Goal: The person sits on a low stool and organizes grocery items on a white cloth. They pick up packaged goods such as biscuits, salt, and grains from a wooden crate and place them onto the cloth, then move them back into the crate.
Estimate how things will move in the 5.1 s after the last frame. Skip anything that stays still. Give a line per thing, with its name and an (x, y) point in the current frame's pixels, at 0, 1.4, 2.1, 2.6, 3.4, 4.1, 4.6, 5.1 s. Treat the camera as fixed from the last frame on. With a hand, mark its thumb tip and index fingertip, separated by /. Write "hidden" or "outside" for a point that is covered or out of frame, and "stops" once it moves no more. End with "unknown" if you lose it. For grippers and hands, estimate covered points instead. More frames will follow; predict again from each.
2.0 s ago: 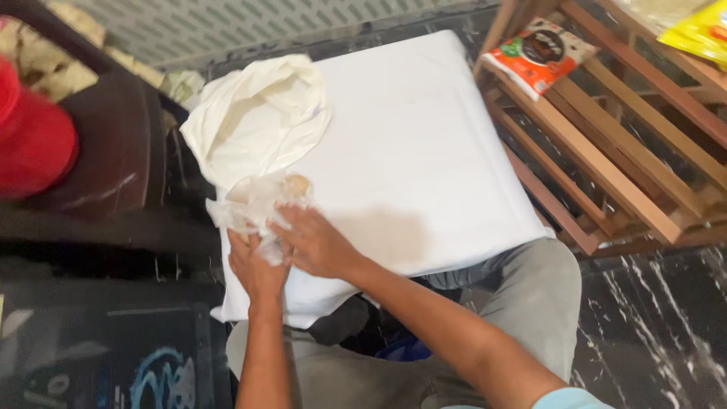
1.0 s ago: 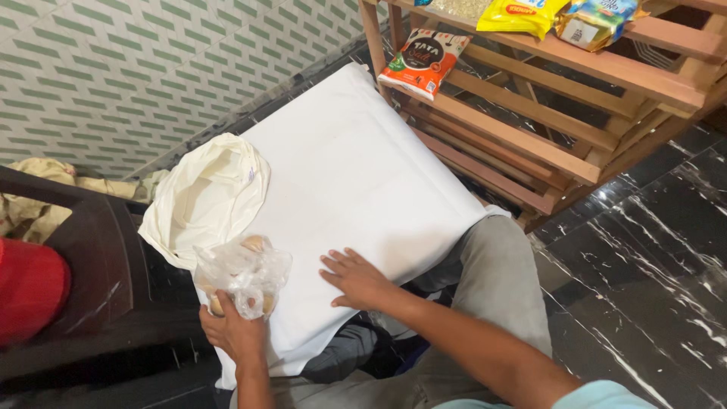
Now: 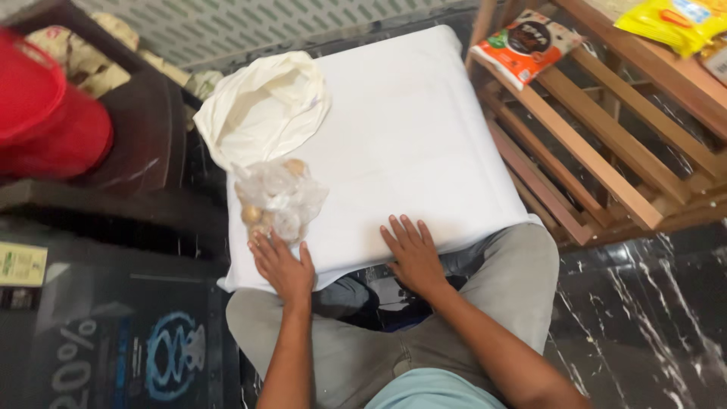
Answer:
orange Tata salt packet: (527, 47) (527, 47) (562, 39) (503, 134) (357, 203) (332, 200) (328, 196) (342, 192)
left hand: (304, 245)/(270, 229) (456, 193)/(438, 156) (497, 150)/(470, 123) (481, 134)/(478, 125) (343, 229)/(311, 197) (330, 226)/(318, 203) (342, 222)/(330, 197) (345, 222)/(329, 198)
right hand: (391, 265)/(383, 227) (508, 120)/(526, 90) (569, 58)/(565, 47) (520, 139)/(515, 131) (356, 208)/(359, 182) (334, 225)/(343, 188) (343, 223)/(349, 188) (363, 237)/(364, 206)

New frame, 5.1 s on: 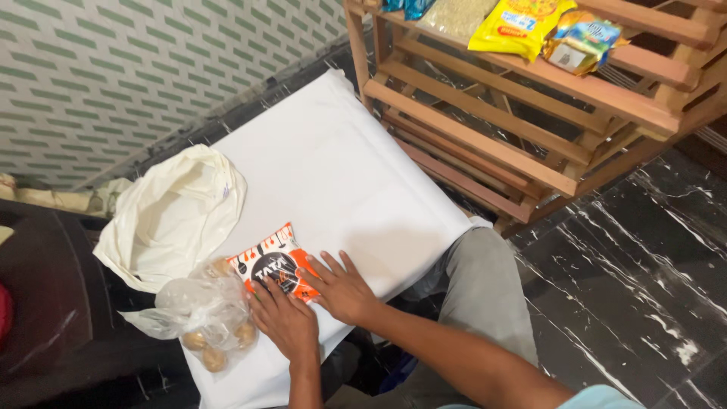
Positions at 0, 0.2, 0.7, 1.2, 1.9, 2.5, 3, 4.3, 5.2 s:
small blue and gold snack packet: (583, 43) (583, 43) (583, 43) (583, 43) (583, 43) (583, 43) (583, 43) (455, 129) (270, 274)
left hand: (291, 294)/(265, 278) (296, 293)/(269, 276) (300, 284)/(275, 269) (302, 282)/(277, 265) (294, 275)/(269, 257) (298, 272)/(273, 257) (301, 274)/(276, 258) (358, 311)/(331, 292) (280, 282)/(257, 269)
right hand: (315, 299)/(303, 269) (337, 306)/(324, 278) (395, 309)/(374, 274) (394, 310)/(373, 271) (390, 294)/(368, 261) (388, 296)/(368, 261) (388, 290)/(375, 257) (442, 182)/(450, 150) (289, 281)/(268, 252)

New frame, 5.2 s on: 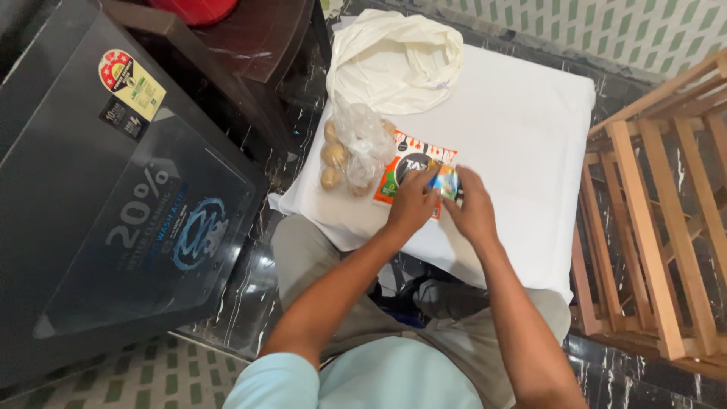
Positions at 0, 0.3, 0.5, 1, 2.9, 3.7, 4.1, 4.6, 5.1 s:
small blue and gold snack packet: (444, 181) (446, 121) (431, 133) (423, 133) (435, 128) stops
yellow Maggi noodle packet: hidden hidden hidden hidden outside (470, 250) (494, 189) (481, 141) (468, 133)
left hand: (436, 191)/(436, 165) (432, 139)/(439, 112) (427, 144)/(433, 122) (421, 162)/(418, 126) (505, 268)/(500, 245) (457, 256)/(452, 224) (477, 207)/(479, 183) (465, 159)/(468, 149) (464, 176)/(458, 148)
right hand: (443, 199)/(459, 166) (443, 141)/(454, 109) (432, 146)/(442, 119) (440, 150)/(437, 135) outside (465, 273)/(482, 249) (488, 207)/(502, 194) (481, 159)/(489, 144) (482, 177)/(486, 153)

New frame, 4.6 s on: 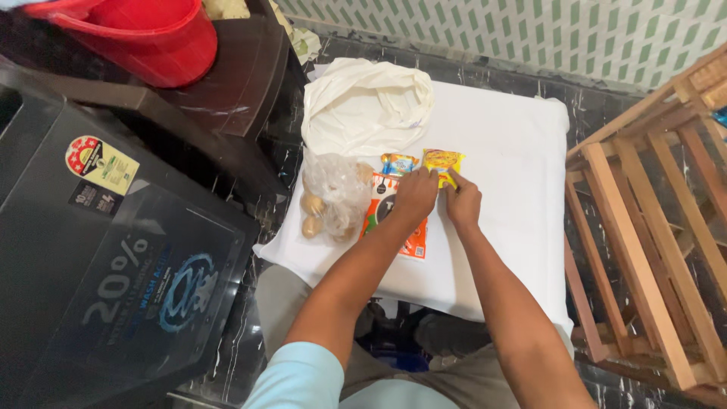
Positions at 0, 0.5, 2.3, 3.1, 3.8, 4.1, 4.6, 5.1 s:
yellow Maggi noodle packet: (442, 167) (430, 153) stops
clear packet of greenish seeds: outside outside (694, 221) (444, 292) (446, 298) (453, 291) (467, 221) (467, 157)
left hand: (431, 186)/(432, 176) (434, 203)/(422, 176) (506, 286)/(500, 264) (432, 302)/(428, 270) (436, 311)/(429, 274) (442, 308)/(432, 274) (451, 250)/(448, 221) (464, 208)/(458, 181)
right hand: (447, 184)/(451, 168) (451, 201)/(450, 177) outside (451, 312)/(461, 284) (452, 314)/(461, 285) (459, 307)/(469, 281) (474, 243)/(484, 220) (475, 174)/(480, 149)

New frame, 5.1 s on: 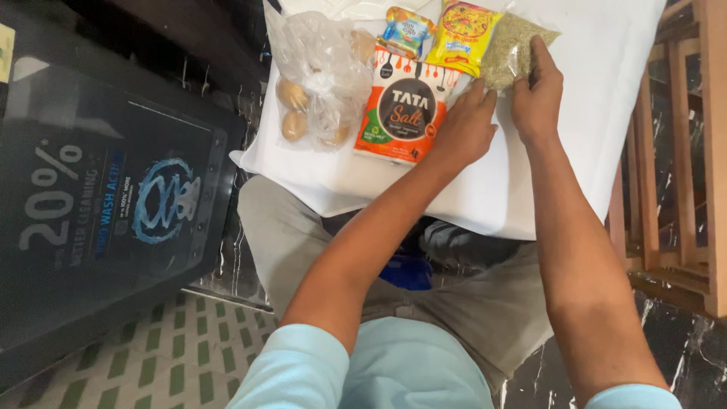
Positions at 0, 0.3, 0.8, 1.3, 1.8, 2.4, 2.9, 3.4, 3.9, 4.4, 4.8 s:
clear packet of greenish seeds: (513, 51) (506, 50) (524, 64) stops
blue biscuit packet: outside outside outside outside outside (568, 168) (477, 166) (466, 142) (472, 142) (472, 136) (472, 136)
left hand: (494, 127)/(493, 88) (484, 128)/(485, 94) (497, 171)/(507, 129) (538, 231)/(557, 194) (529, 232)/(544, 196) (561, 179)/(560, 139) (472, 181)/(462, 150) (457, 181)/(460, 164) (454, 184)/(464, 157) (458, 191)/(467, 155) (456, 193)/(464, 155)
right hand: (520, 78)/(536, 37) (511, 83)/(518, 45) (570, 119)/(620, 75) outside outside (554, 215)/(577, 193) (474, 208)/(486, 183) (468, 182)/(474, 156) (475, 194)/(485, 159) outside outside

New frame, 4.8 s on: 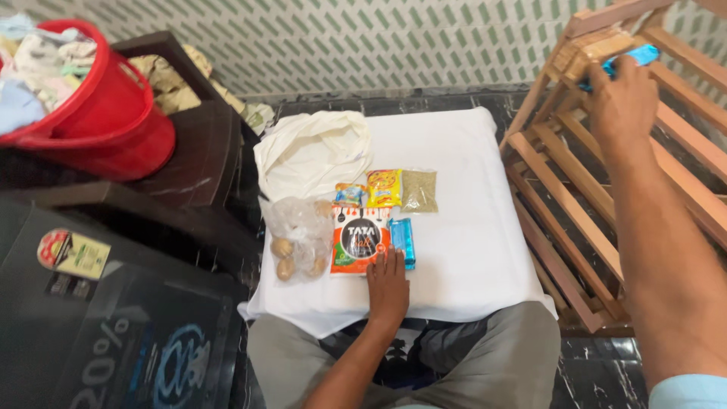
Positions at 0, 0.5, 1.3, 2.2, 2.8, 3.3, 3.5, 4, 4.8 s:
blue biscuit packet: (622, 62) (633, 98) (424, 243) stops
clear pack of tan biscuits: (601, 55) (601, 55) (601, 55) (601, 55) (601, 55) (592, 63) (588, 77) (538, 193) (454, 238)
left hand: (407, 283)/(399, 251) (405, 284)/(394, 251) (425, 284)/(419, 247) (429, 284)/(422, 248) (436, 278)/(425, 242) (577, 115)/(565, 78) (570, 108)/(570, 72) (526, 197)/(521, 183) (450, 272)/(453, 254)
right hand: (594, 97)/(596, 81) (625, 124)/(630, 114) (434, 265)/(435, 259) (450, 265)/(451, 248) (558, 128)/(577, 92) (590, 82)/(582, 61) (596, 88)/(601, 71) (537, 219)/(544, 203) (452, 269)/(466, 246)

